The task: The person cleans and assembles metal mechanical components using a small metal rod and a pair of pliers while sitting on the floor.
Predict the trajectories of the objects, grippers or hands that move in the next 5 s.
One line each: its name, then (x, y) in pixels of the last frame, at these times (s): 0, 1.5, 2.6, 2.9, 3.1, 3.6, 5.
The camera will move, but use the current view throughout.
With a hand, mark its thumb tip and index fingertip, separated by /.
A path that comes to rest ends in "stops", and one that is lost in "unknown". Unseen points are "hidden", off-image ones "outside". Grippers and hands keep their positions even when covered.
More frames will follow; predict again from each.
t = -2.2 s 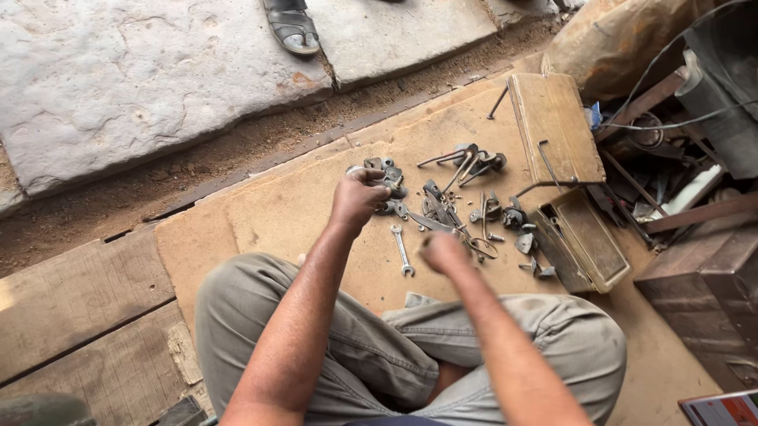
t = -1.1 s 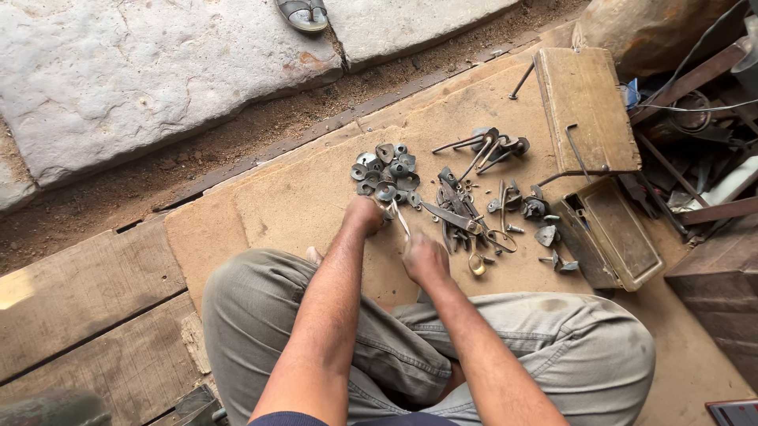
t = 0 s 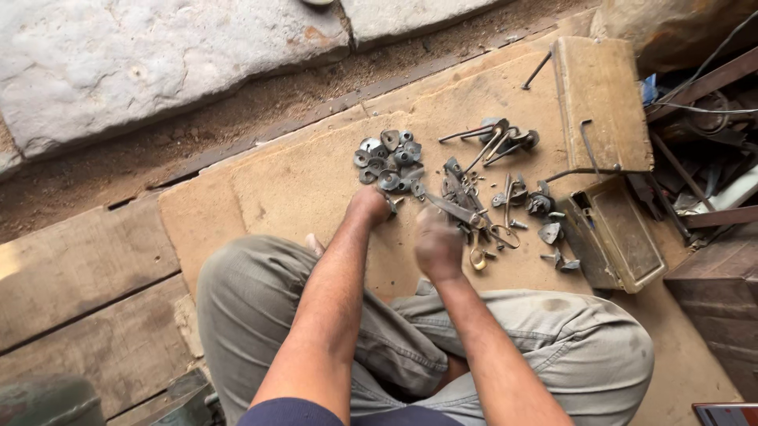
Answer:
silver open-ended wrench: (424, 213) (421, 196) (423, 198) (409, 213) (409, 214) (410, 220) (408, 231)
small metal part with threaded bolt: (392, 205) (391, 202) (390, 187) (394, 194) (395, 196) (394, 200) (390, 211)
left hand: (386, 208)/(384, 202) (383, 206)/(381, 200) (388, 196)/(390, 192) (393, 210)/(389, 206) (394, 195)/(389, 205) (390, 203)/(390, 199) (386, 224)/(388, 220)
right hand: (424, 211)/(422, 212) (426, 211)/(429, 214) (424, 215)/(423, 223) (411, 228)/(413, 233) (410, 231)/(417, 234) (409, 239)/(415, 236) (415, 231)/(422, 226)

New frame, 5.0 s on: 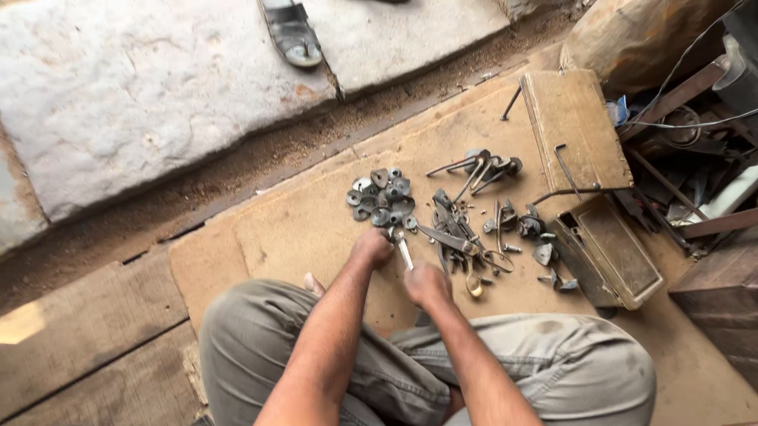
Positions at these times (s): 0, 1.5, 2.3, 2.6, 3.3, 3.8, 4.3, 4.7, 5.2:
silver open-ended wrench: (405, 253) (407, 226) (435, 186) (409, 206) (407, 250) (407, 250) (404, 251) (412, 232) (422, 219)
small metal part with threaded bolt: (390, 234) (387, 218) (389, 219) (389, 217) (386, 189) (406, 186) (401, 190) (393, 187) (394, 183)
left hand: (387, 247)/(388, 243) (381, 232)/(387, 226) (382, 232)/(385, 226) (382, 230)/(385, 226) (380, 191)/(382, 198) (403, 191)/(406, 168) (391, 193)/(402, 170) (386, 184)/(391, 171) (390, 182)/(392, 169)
right hand: (412, 252)/(419, 247) (407, 241)/(416, 245) (425, 217)/(430, 216) (414, 229)/(419, 233) (443, 239)/(443, 240) (423, 258)/(426, 252) (415, 260)/(413, 249) (416, 239)/(419, 240) (417, 208)/(412, 222)

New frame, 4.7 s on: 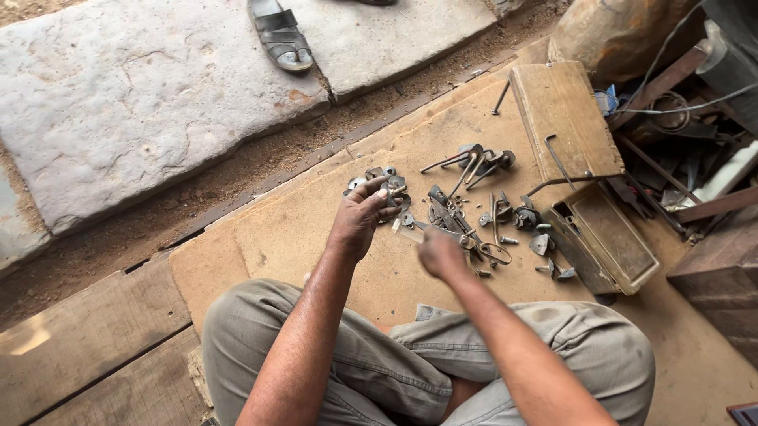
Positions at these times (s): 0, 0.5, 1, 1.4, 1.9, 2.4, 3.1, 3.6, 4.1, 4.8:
silver open-ended wrench: (413, 237) (421, 223) (413, 220) (408, 218) (396, 221) (405, 218) (417, 226) (393, 228) (411, 225) (405, 203)
small metal part with threaded bolt: (392, 194) (392, 190) (400, 195) (398, 203) (388, 203) (391, 218) (402, 239) (379, 211) (397, 229) (389, 219)
left hand: (385, 191)/(390, 178) (389, 189)/(390, 177) (401, 199)/(398, 182) (402, 187)/(396, 198) (384, 181)/(389, 205) (393, 197)/(396, 209) (402, 224)/(387, 241) (369, 190)/(375, 220) (402, 214)/(405, 226) (383, 204)/(382, 224)
right hand: (418, 243)/(422, 245) (417, 213)/(412, 227) (412, 217)/(406, 230) (410, 217)/(398, 229) (398, 233)/(394, 244) (406, 230)/(404, 227) (422, 225)/(423, 222) (397, 246)/(401, 235) (412, 234)/(414, 228) (415, 208)/(410, 194)

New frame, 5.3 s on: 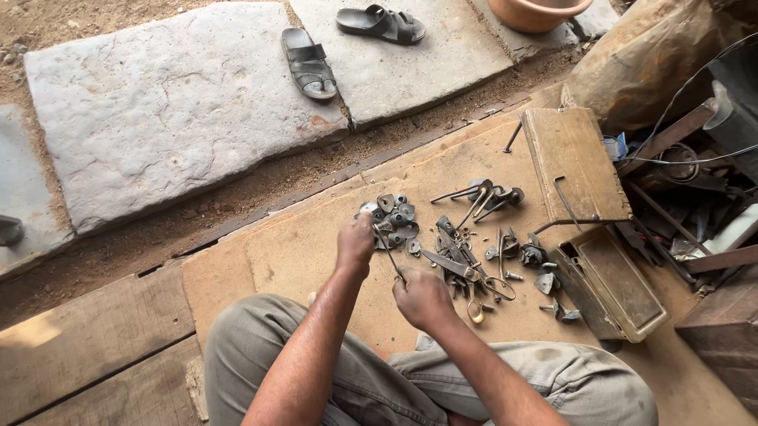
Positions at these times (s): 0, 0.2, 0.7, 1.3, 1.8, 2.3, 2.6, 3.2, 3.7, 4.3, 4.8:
silver open-ended wrench: (390, 256) (402, 258) (432, 247) (385, 243) (382, 259) (417, 261) (428, 248) (389, 257) (411, 259) (415, 244) (388, 239)
small metal part with threaded bolt: (374, 227) (391, 245) (414, 272) (372, 232) (372, 227) (404, 273) (414, 276) (375, 235) (396, 262) (403, 268) (377, 229)
left hand: (366, 212)/(371, 230) (390, 229)/(400, 243) (411, 258)/(405, 277) (360, 215)/(364, 232) (364, 212)/(371, 229) (414, 255)/(409, 273) (411, 263)/(403, 283) (367, 223)/(376, 237) (400, 246)/(403, 257) (399, 256)/(398, 274) (363, 218)/(376, 233)
right hand: (398, 281)/(402, 275) (408, 278)/(405, 262) (450, 226)/(446, 213) (402, 261)/(396, 249) (383, 289)/(378, 275) (424, 261)/(420, 246) (443, 223)/(443, 208) (396, 279)/(392, 255) (415, 279)/(411, 262) (432, 231)/(415, 227) (405, 252)/(395, 253)

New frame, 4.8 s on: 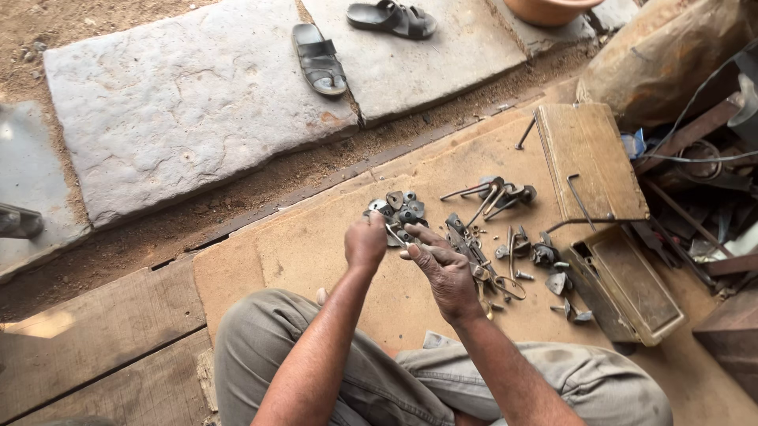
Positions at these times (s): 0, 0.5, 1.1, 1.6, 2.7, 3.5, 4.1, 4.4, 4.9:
silver open-ended wrench: (398, 238) (401, 231) (406, 230) (415, 233) (410, 234) (402, 252) (412, 255) (434, 221) (422, 243)
left hand: (374, 215)/(386, 231) (375, 204)/(382, 223) (382, 212)/(387, 232) (390, 211)/(392, 235) (385, 208)/(389, 231) (382, 208)/(388, 229) (382, 213)/(388, 234) stops
right hand: (415, 251)/(404, 252) (427, 244)/(420, 245) (417, 246)/(423, 239) (420, 242)/(431, 241) (419, 239)/(427, 233) (405, 278)/(406, 277) (416, 271)/(421, 271) (439, 240)/(443, 244) (420, 251)/(422, 249)

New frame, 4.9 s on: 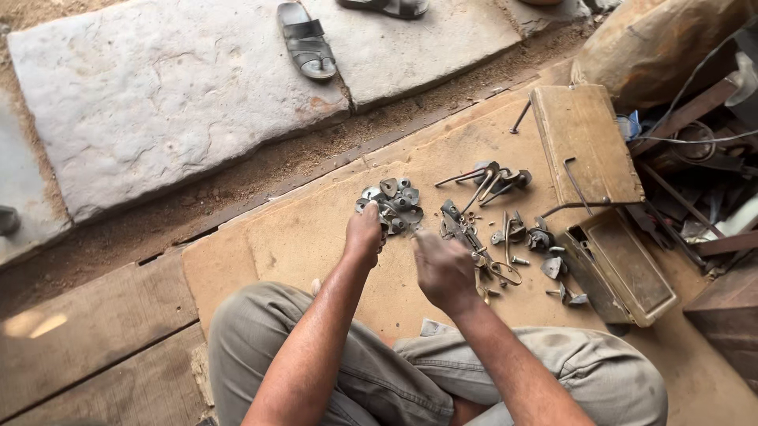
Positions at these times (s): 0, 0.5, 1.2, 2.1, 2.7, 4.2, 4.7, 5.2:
silver open-ended wrench: (420, 233) (418, 214) (419, 225) (397, 233) (451, 246) (438, 214) (426, 223) (444, 219)
small metal part with threaded bolt: (383, 228) (383, 219) (392, 226) (384, 210) (440, 262) (389, 221) (394, 225) (412, 235)
left hand: (373, 203)/(383, 218) (375, 197)/(383, 216) (398, 204)/(400, 219) (369, 192)/(376, 215) (446, 243)/(440, 260) (380, 196)/(390, 217) (388, 194)/(399, 216) (415, 202)/(418, 223)
right hand: (419, 242)/(420, 240) (422, 238)/(421, 230) (438, 236)/(436, 223) (405, 251)/(409, 244) (460, 209)/(453, 216) (433, 232)/(432, 224) (429, 244)/(428, 242) (430, 228)/(427, 226)

